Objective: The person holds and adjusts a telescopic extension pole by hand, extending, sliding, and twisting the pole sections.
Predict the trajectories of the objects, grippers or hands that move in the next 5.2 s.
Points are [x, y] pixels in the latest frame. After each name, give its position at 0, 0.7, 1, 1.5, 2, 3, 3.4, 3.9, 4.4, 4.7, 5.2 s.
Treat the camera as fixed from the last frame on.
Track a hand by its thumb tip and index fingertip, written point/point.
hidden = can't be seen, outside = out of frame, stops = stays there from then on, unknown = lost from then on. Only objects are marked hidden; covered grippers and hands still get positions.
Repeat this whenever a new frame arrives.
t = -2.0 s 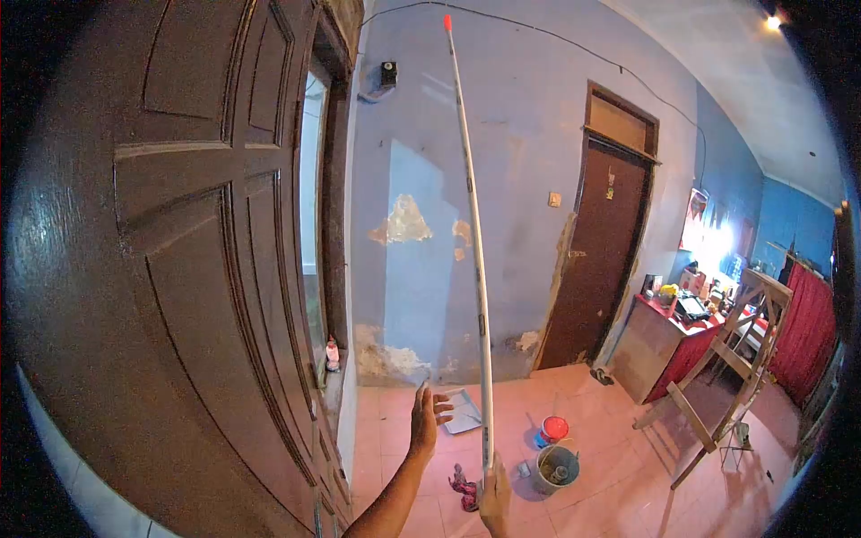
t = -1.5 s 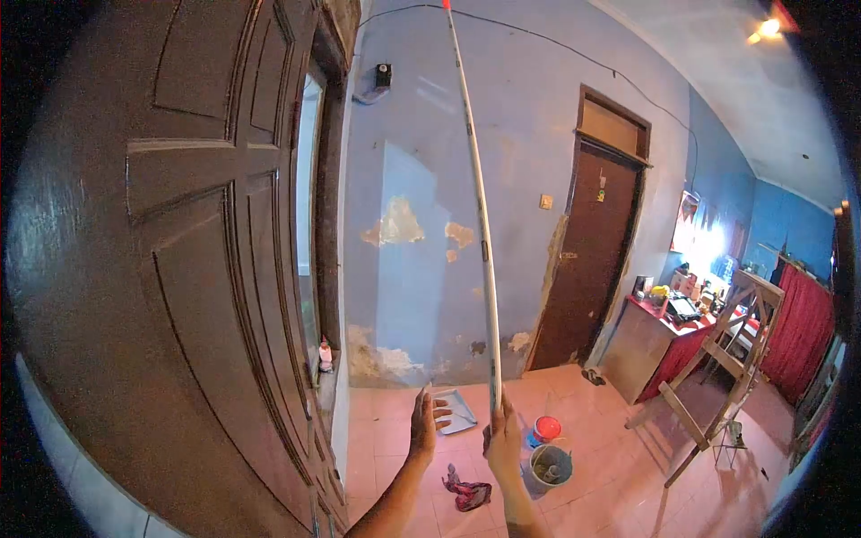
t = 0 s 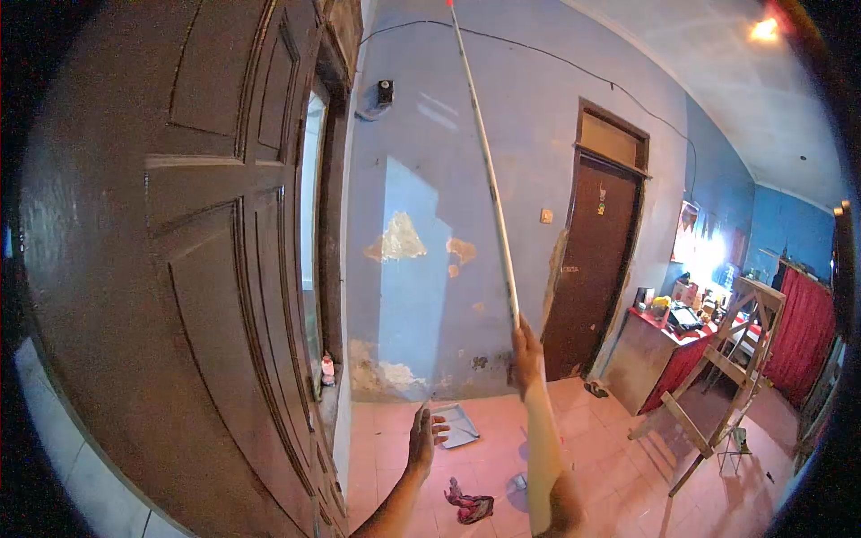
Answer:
white extension pole with orange-handled paint roller: [492, 182] [473, 241] [456, 255] [422, 243] [393, 241] [380, 200] [381, 222] [368, 193] [375, 176] [374, 184] [368, 218]
left hand: [426, 410]/[430, 405] [496, 367]/[491, 378] [481, 421]/[473, 429] [441, 461]/[435, 465] [414, 474]/[410, 474] [382, 394]/[373, 390] [392, 425]/[383, 426] [362, 358]/[356, 367] [368, 291]/[361, 298] [368, 333]/[361, 340] [382, 422]/[367, 427]
right hand: [518, 328]/[518, 316] [487, 447]/[487, 435] [503, 420]/[498, 408] [436, 331]/[431, 317] [400, 296]/[400, 282] [384, 205]/[385, 196] [388, 256]/[388, 244] [372, 234]/[370, 222] [373, 204]/[371, 190] [376, 222]/[374, 208] [386, 238]/[383, 226]

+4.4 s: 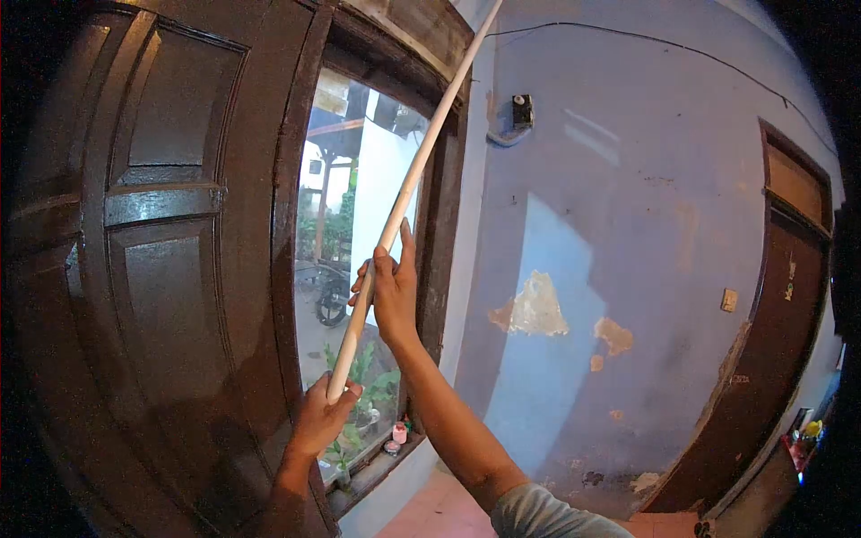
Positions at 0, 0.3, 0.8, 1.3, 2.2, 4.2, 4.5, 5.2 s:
white extension pole with orange-handled paint roller: [404, 202] [423, 218] [434, 274] [434, 276] [389, 250] hidden [424, 279] [403, 512]
left hand: [357, 392]/[351, 395] [364, 441]/[357, 444] [367, 533]/[352, 526] outside [325, 497]/[320, 495] unknown
right hand: [382, 251]/[405, 226] [397, 284]/[416, 259] [419, 313]/[434, 291] [405, 358]/[420, 333] [362, 324]/[382, 300] unknown

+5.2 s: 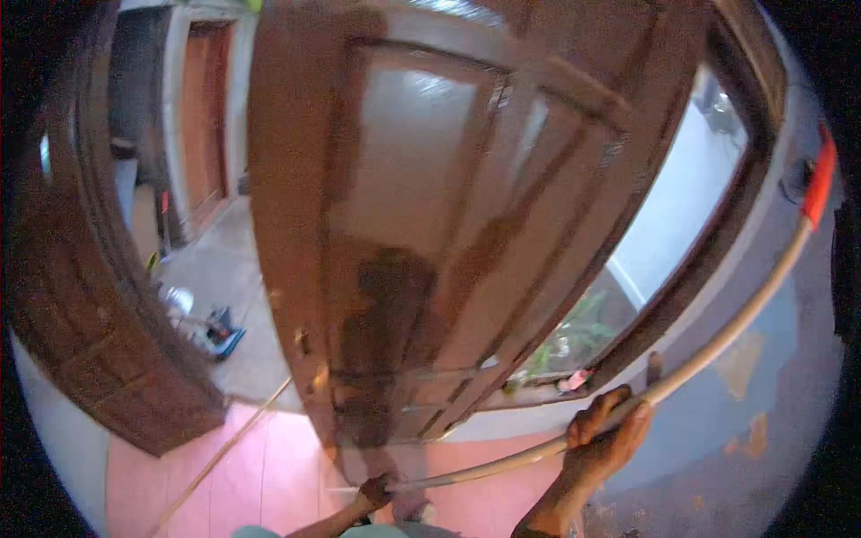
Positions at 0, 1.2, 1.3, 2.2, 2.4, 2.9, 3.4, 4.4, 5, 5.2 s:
white extension pole with orange-handled paint roller: [572, 441] outside outside outside outside outside hidden outside outside outside
left hand: [394, 492]/[394, 481] [294, 518]/[297, 510] [282, 517]/[285, 508] [178, 536]/[182, 534] outside unknown
right hand: [650, 407]/[648, 378] outside outside outside outside outside outside outside outside outside

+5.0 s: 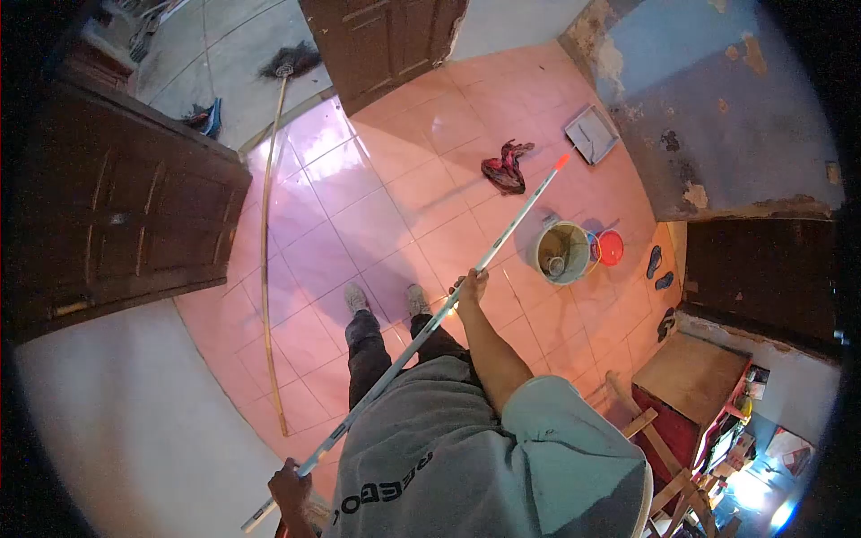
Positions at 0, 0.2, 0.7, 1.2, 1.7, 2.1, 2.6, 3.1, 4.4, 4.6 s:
white extension pole with orange-handled paint roller: [432, 324] [446, 310] [456, 304] [440, 315] [458, 307] [461, 305] [459, 307] [447, 318] [460, 307] [456, 310]
left hand: [305, 473]/[296, 467] [329, 456]/[319, 451] [343, 444]/[332, 441] [311, 474]/[300, 467] [338, 454]/[326, 448] [344, 444]/[335, 439] [338, 451]/[329, 446] [330, 459]/[320, 454] [344, 444]/[335, 441] [336, 454]/[327, 450]
right hand: [473, 267]/[476, 268] [482, 257]/[482, 262] [493, 252]/[492, 253] [461, 281]/[462, 285] [490, 260]/[490, 265] [498, 256]/[492, 259] [489, 263]/[488, 268] [482, 263]/[482, 269] [491, 255]/[492, 260] [484, 265]/[484, 269]

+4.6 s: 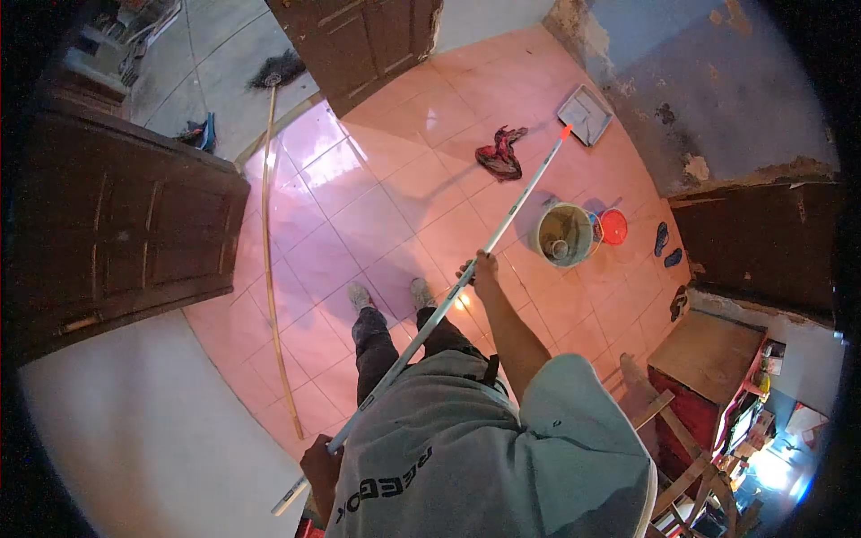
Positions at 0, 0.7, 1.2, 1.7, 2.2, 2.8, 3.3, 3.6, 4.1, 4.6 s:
white extension pole with orange-handled paint roller: [451, 297] [437, 304] [442, 303] [430, 308] [416, 321] [419, 321] [436, 307] [420, 323] [430, 312] [442, 302]
left hand: [338, 449]/[330, 445] [319, 461]/[311, 460] [328, 456]/[319, 455] [317, 464]/[305, 463] [301, 476]/[291, 474] [309, 474]/[296, 469] [329, 456]/[316, 452] [306, 475]/[296, 471] [318, 468]/[304, 463] [333, 456]/[320, 450]
right hand: [478, 250]/[479, 255] [459, 265]/[456, 270] [471, 252]/[466, 260] [450, 269]/[447, 278] [429, 293]/[427, 303] [433, 293]/[432, 303] [458, 262]/[454, 272] [434, 293]/[434, 303] [446, 278]/[443, 289] [465, 256]/[460, 267]

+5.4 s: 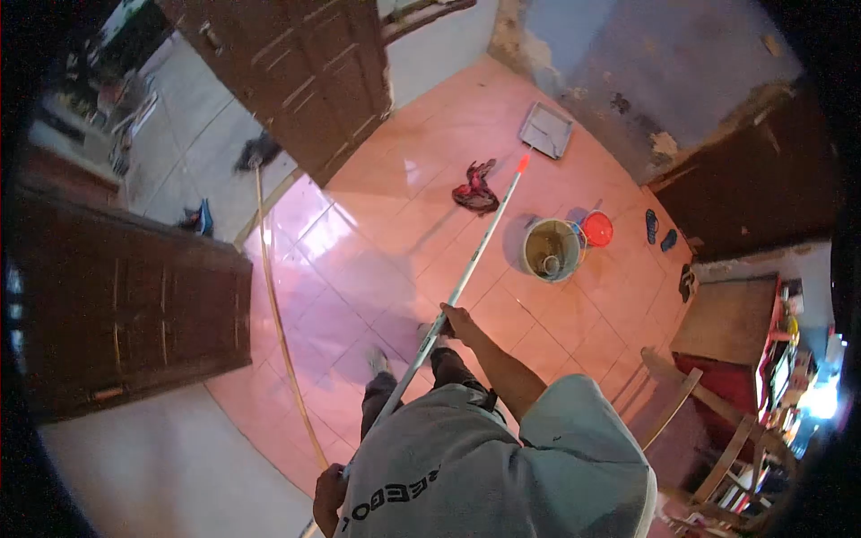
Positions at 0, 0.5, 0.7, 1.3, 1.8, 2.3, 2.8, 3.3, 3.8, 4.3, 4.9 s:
white extension pole with orange-handled paint roller: [440, 320] [414, 322] [404, 338] [379, 412] [363, 485] [393, 473] [380, 477] [403, 443] [446, 397] [468, 344] [482, 308]
left hand: [353, 473]/[344, 471] [311, 458]/[303, 452] [307, 458]/[300, 457] [312, 477]/[313, 474] [326, 505]/[334, 502] [378, 519]/[378, 517] [370, 513]/[373, 512] [354, 467]/[357, 464] [408, 411]/[408, 412] [459, 379]/[457, 378] [472, 347]/[469, 351]
right hand: [442, 302]/[440, 319] [440, 370]/[441, 370] [449, 409]/[445, 411] [437, 483]/[429, 480] [413, 505]/[405, 501] outside/[376, 536] outside [380, 503]/[381, 497] [387, 529]/[383, 526] [382, 511]/[377, 515] [384, 501]/[382, 513]

